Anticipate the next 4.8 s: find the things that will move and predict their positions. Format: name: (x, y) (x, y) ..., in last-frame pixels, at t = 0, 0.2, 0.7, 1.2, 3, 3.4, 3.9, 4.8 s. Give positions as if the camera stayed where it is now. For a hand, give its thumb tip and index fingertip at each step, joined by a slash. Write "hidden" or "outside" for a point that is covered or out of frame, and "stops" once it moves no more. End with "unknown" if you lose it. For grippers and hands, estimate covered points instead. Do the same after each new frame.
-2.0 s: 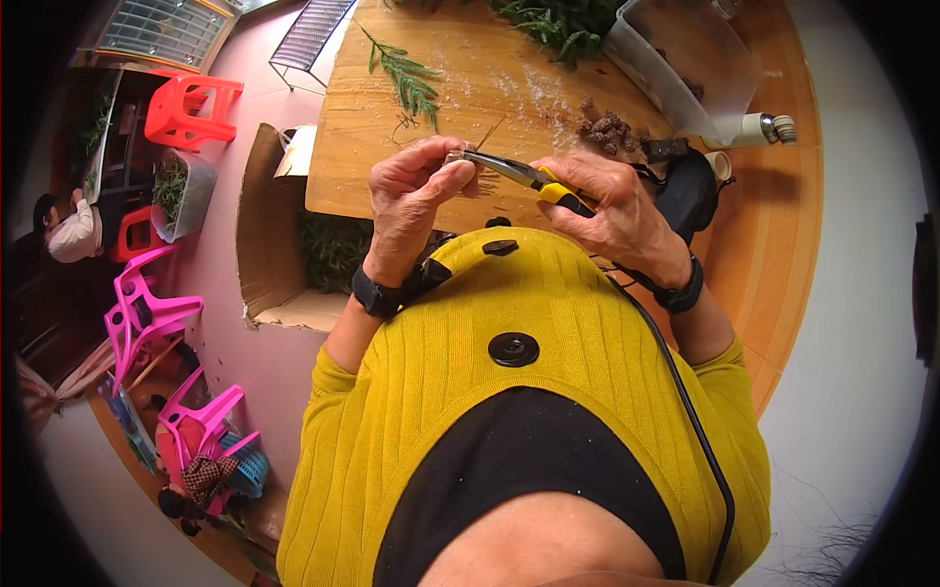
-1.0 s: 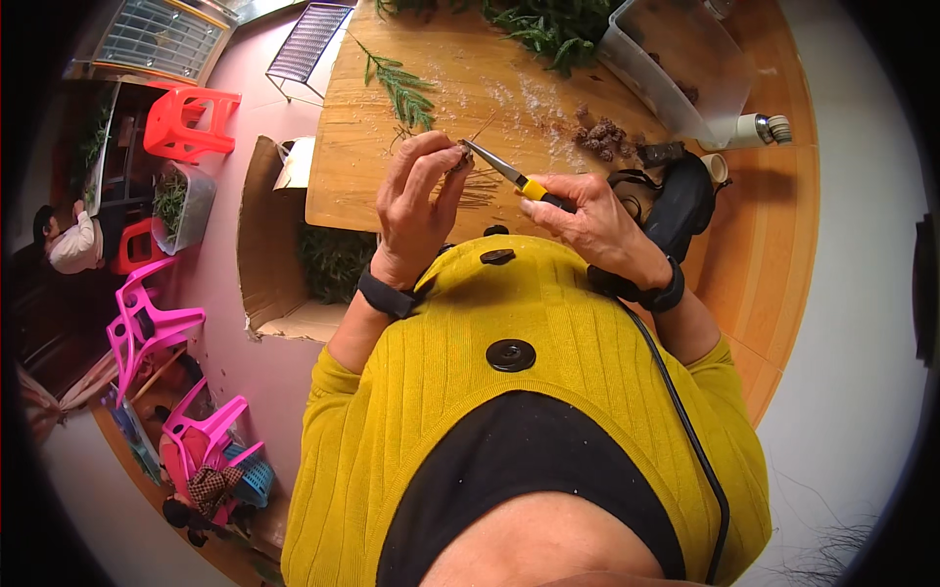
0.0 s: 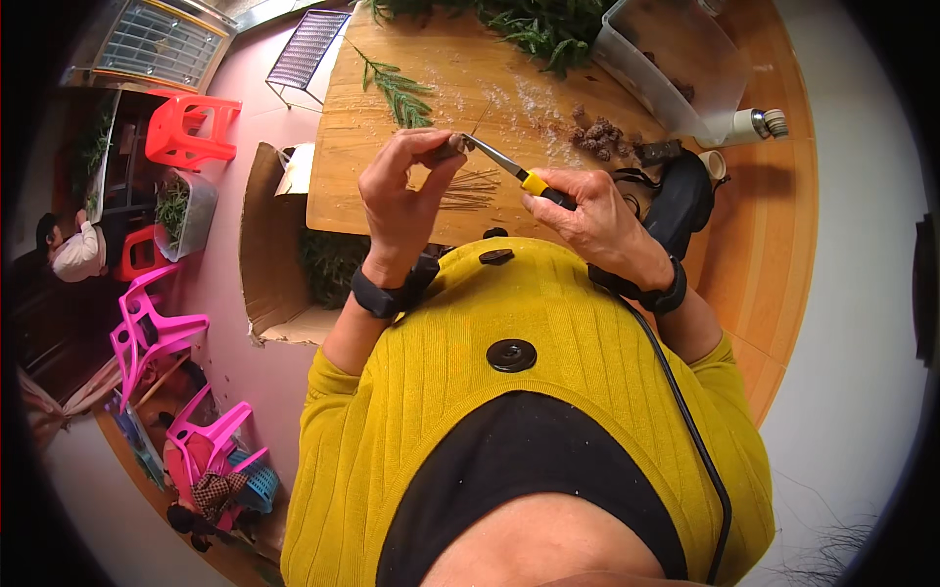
yellow and black needle-nose pliers: (527, 179) (531, 177) (552, 168) (552, 202) stops
small pine cone on a wire: (454, 145) (456, 146) (445, 150) (460, 161) (531, 179) (523, 174) (538, 188) (592, 186)
left hand: (460, 157)/(452, 135) (462, 155)/(453, 133) (449, 161)/(442, 140) (455, 168)/(460, 142) (510, 193)/(510, 168) (508, 199)/(511, 172) (533, 170)/(539, 152) (581, 176)/(579, 170)
right hand: (531, 202)/(534, 194) (533, 202)/(535, 193) (547, 189)/(552, 178) (551, 208)/(561, 191) (546, 163)/(525, 173) (539, 169)/(525, 169) (542, 177)/(534, 173) (590, 165)/(587, 163)

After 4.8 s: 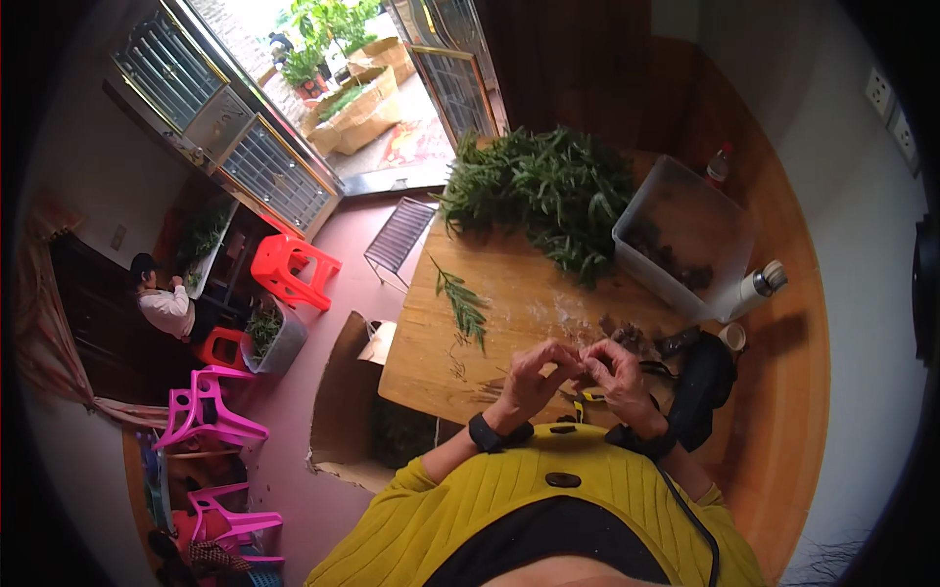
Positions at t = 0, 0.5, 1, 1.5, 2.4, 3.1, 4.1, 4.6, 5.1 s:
small pine cone on a wire: (582, 373) (577, 362) (627, 367) hidden hidden hidden hidden hidden hidden
green artificial fir sprig: hidden hidden hidden hidden hidden hidden (560, 300) (543, 342) (563, 453)
pile of green fir sprigs: (551, 194) (551, 194) (551, 194) (551, 194) (548, 189) (542, 233) (557, 329) (557, 329) hidden
left hand: (573, 365)/(568, 361) (568, 349)/(563, 345) (564, 312)/(565, 309) (444, 311)/(443, 309) (555, 225)/(557, 211) (526, 283)/(540, 267) (546, 292)/(549, 283) (530, 344)/(535, 331) (557, 462)/(560, 456)
right hand: (581, 355)/(579, 354) (581, 357)/(582, 356) (629, 357)/(630, 357) (575, 391)/(576, 392) (574, 405)/(576, 403) (533, 440)/(535, 437) (581, 467)/(584, 467) (607, 464)/(611, 464) (576, 470)/(577, 465)

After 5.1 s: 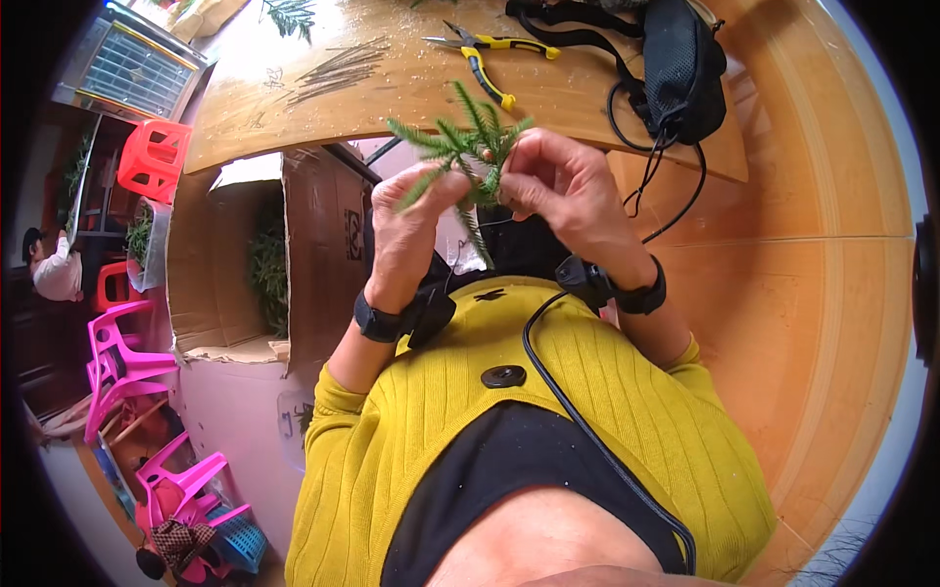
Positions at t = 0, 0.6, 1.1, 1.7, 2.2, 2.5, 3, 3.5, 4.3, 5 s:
small pine cone on a wire: hidden (539, 219) (536, 222) (531, 229) (527, 235) (525, 239) (541, 247) (540, 224) (511, 236) (537, 228)
green artificial fir sprig: (467, 150) (485, 191) (483, 218) (473, 205) (477, 208) (473, 217) (487, 211) (483, 213) (477, 203) (468, 204)
left hand: (461, 179)/(467, 168) (474, 218)/(478, 198) (464, 212)/(463, 203) (436, 197)/(442, 185) (454, 203)/(461, 198) (447, 201)/(467, 208) (463, 210)/(477, 199) (465, 213)/(465, 207) (458, 203)/(464, 196) (444, 199)/(451, 193)
right hand: (508, 182)/(505, 170) (526, 187)/(523, 182) (523, 206)/(525, 198) (523, 259)/(525, 259) (514, 213)/(514, 207) (505, 220)/(505, 221) (530, 214)/(525, 213) (535, 200)/(534, 197) (504, 215)/(504, 213) (526, 203)/(522, 204)

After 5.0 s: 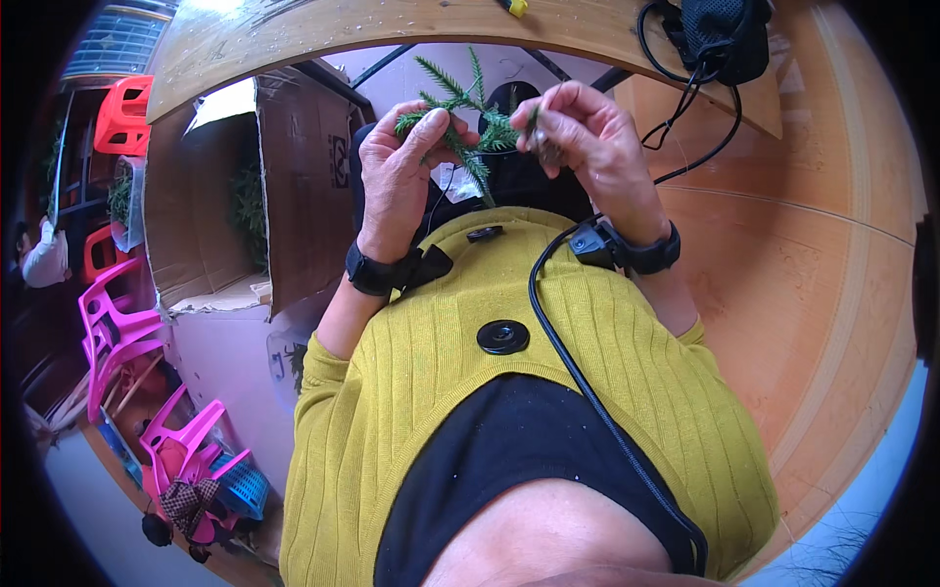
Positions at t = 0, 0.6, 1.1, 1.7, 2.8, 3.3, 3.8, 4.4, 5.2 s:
small pine cone on a wire: (549, 151) (568, 140) (523, 160) hidden hidden (485, 153) (492, 149) (495, 156) (487, 163)
green artificial fir sprig: (466, 120) (463, 132) (473, 128) (463, 130) (480, 124) stops
left hand: (436, 114)/(445, 107) (421, 112)/(440, 112) (446, 118)/(466, 113) (468, 130)/(461, 114) (475, 134)/(463, 122) (474, 136)/(471, 118) (478, 137)/(483, 114) (486, 131)/(482, 118) (479, 135)/(477, 122)
right hand: (537, 120)/(533, 122) (562, 105)/(558, 104) (509, 135)/(508, 134) (483, 100)/(485, 94) (509, 119)/(514, 112) (492, 132)/(501, 99) (491, 125)/(496, 103) (501, 116)/(503, 113) (499, 125)/(492, 115)

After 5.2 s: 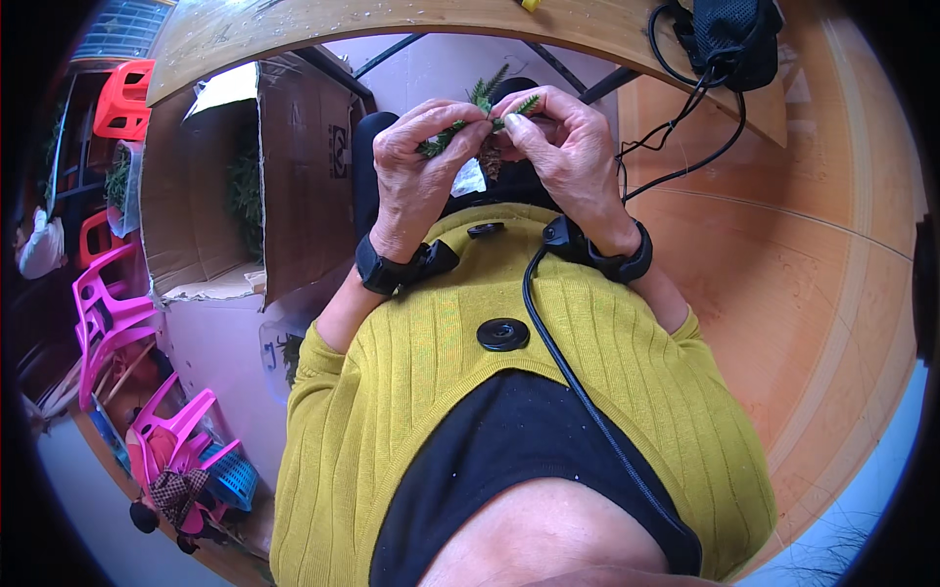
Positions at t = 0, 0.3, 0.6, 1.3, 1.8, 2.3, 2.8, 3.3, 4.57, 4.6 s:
yellow and black needle-nose pliers: (527, 3) (527, 3) (527, 3) (527, 3) (527, 3) (527, 3) (527, 3) (527, 3) outside outside
small pine cone on a wire: (491, 157) (486, 160) (477, 152) (483, 196) (481, 175) (487, 191) (490, 176) (465, 151) (447, 177) (448, 175)
green artificial fir sprig: (483, 110) (480, 113) (479, 121) (489, 147) (493, 139) (487, 160) (480, 147) (471, 120) (441, 147) (441, 145)
left hand: (483, 128)/(482, 115) (481, 133)/(483, 120) (462, 125)/(460, 112) (474, 158)/(479, 141) (484, 147)/(486, 127) (481, 160)/(486, 145) (492, 144)/(491, 133) (467, 124)/(463, 113) (445, 147)/(446, 142) (446, 148)/(446, 142)
right hand: (504, 119)/(497, 108) (500, 122)/(494, 110) (502, 123)/(499, 110) (497, 168)/(497, 142) (495, 127)/(501, 94) (486, 139)/(498, 77) (491, 125)/(508, 83) (477, 83)/(484, 34) outside outside

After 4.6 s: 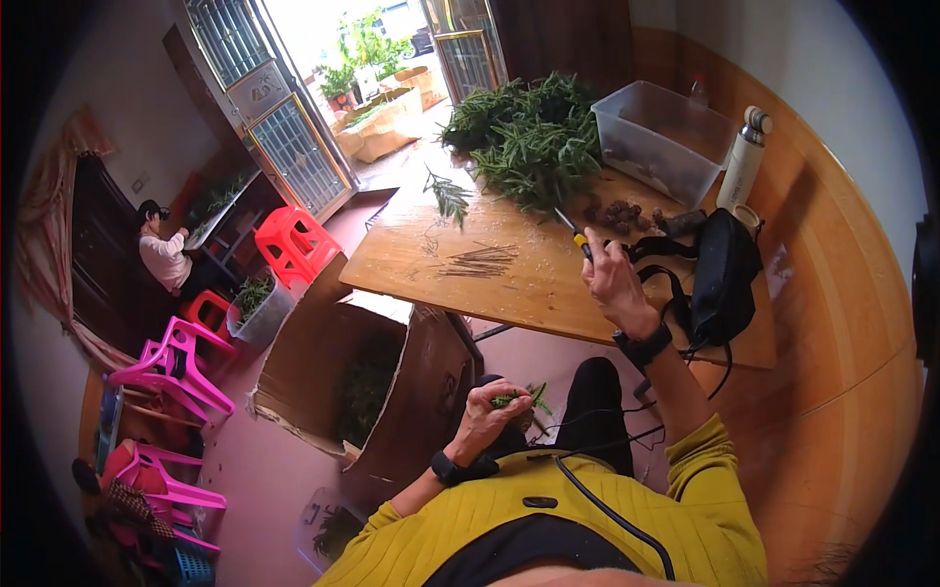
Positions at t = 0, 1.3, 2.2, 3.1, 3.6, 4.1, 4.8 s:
yellow and black needle-nose pliers: (580, 239) (607, 289) (595, 398) (588, 418) (588, 421) (592, 424) (596, 419)
small pine cone on a wire: (526, 418) (574, 404) (533, 415) (538, 425) (534, 424) (533, 425) (542, 415)
green artificial fir sprig: (526, 399) (580, 386) (544, 393) (547, 404) (547, 404) (547, 403) (551, 394)
left hand: (528, 401)/(529, 398) (579, 388)/(580, 384) (536, 392)/(538, 392) (548, 405)/(548, 403) (546, 403)/(547, 405) (547, 407)/(546, 406) (546, 398)/(550, 394)
right hand: (590, 264)/(593, 234) (604, 318)/(599, 290) (603, 416)/(594, 379) (600, 435)/(586, 400) (599, 439)/(586, 404) (604, 442)/(588, 408) (606, 437)/(598, 403)

